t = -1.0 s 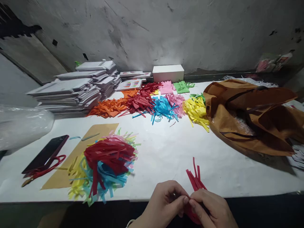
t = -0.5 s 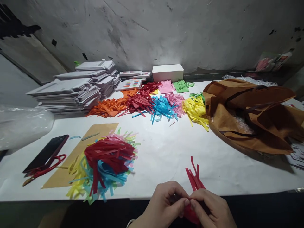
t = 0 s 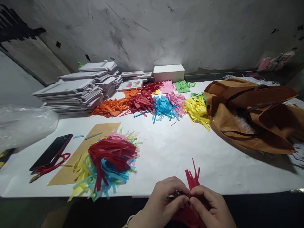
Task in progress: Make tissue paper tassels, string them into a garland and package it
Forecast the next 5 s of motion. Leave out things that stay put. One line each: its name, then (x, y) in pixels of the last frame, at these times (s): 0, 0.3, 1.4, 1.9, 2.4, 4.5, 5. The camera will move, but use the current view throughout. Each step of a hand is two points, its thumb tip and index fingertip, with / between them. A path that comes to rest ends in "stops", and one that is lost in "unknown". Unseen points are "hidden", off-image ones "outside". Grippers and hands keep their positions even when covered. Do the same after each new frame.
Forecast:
red tissue paper tassel: (190, 204) (191, 205) (191, 208) (187, 209) (188, 211) (120, 153) (120, 153)
left hand: (186, 199)/(192, 198) (187, 202)/(191, 199) (189, 202)/(186, 201) (188, 204)/(186, 203) (187, 206)/(187, 206) unknown
right hand: (191, 199)/(188, 204) (190, 198)/(190, 208) (191, 208)/(187, 202) unknown

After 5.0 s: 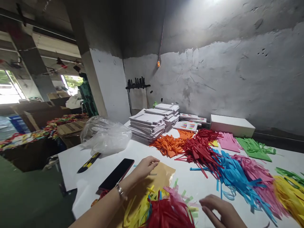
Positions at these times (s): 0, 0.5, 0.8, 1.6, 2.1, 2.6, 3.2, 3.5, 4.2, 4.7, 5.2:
left hand: (157, 162)/(160, 162) (176, 153)/(175, 152) (179, 157)/(178, 155) (175, 154)/(175, 154) (175, 152)/(175, 152) (175, 151)/(174, 151) (172, 156)/(172, 157) stops
right hand: (200, 201)/(196, 203) (199, 191)/(196, 194) (177, 158)/(177, 156) (176, 156)/(178, 155) (176, 155)/(177, 153) (174, 157)/(175, 156) stops

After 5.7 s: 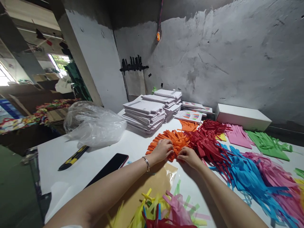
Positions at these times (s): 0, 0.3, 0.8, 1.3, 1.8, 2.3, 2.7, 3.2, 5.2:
left hand: (173, 151)/(173, 152) (173, 150)/(173, 151) (173, 150)/(173, 151) (173, 150)/(173, 151) (173, 151)/(173, 151) (174, 150)/(176, 147) (179, 157)/(177, 159) (182, 155)/(178, 156) unknown
right hand: (176, 155)/(177, 153) (176, 155)/(177, 153) (176, 155)/(177, 153) (176, 154)/(176, 153) (175, 155)/(176, 153) (178, 151)/(178, 149) (180, 151)/(180, 150) (181, 152)/(182, 153) outside

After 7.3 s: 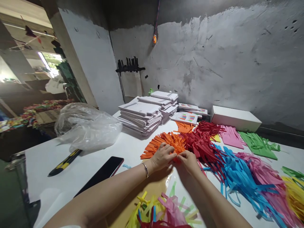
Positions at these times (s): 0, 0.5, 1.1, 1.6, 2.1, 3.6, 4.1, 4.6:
orange fringed tissue paper sheet: (170, 147) (171, 147) (172, 147) (172, 146) (174, 145) hidden outside hidden
left hand: (173, 158)/(175, 157) (173, 156)/(172, 157) (176, 157)/(174, 158) (177, 157)/(173, 158) (181, 150)/(179, 153) (166, 145)/(166, 144) outside outside
right hand: (176, 154)/(178, 155) (178, 153)/(179, 154) (184, 151)/(185, 150) (181, 161)/(182, 159) (184, 154)/(186, 153) unknown

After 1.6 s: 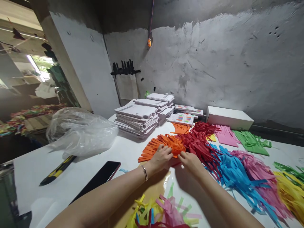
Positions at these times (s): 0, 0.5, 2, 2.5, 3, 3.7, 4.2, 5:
orange fringed tissue paper sheet: (169, 148) (171, 147) hidden outside outside hidden hidden outside
left hand: (175, 158)/(171, 159) (178, 151)/(176, 154) (163, 147)/(163, 146) outside outside unknown
right hand: (178, 162)/(179, 160) (181, 155)/(183, 153) unknown

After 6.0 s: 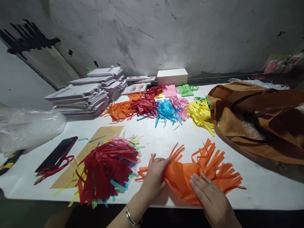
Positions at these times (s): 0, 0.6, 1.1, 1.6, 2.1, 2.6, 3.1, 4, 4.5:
orange fringed tissue paper sheet: (183, 179) (178, 178) (180, 179) (182, 180) (180, 178) (177, 178) (177, 181) (176, 177) (174, 181)
left hand: (164, 175)/(175, 160) (155, 196)/(169, 181) (179, 202)/(183, 194) (175, 196)/(181, 190) (167, 171)/(167, 177) (169, 165)/(167, 168) (173, 178)/(175, 178) (165, 170)/(164, 172) (170, 177)/(171, 180)
right hand: (207, 195)/(191, 183) (195, 187)/(183, 178) (196, 198)/(188, 191) (196, 194)/(189, 192) (189, 169)/(189, 175) (185, 176)/(180, 174) (184, 177)/(179, 177) (185, 168)/(183, 168) (179, 175)/(178, 183)

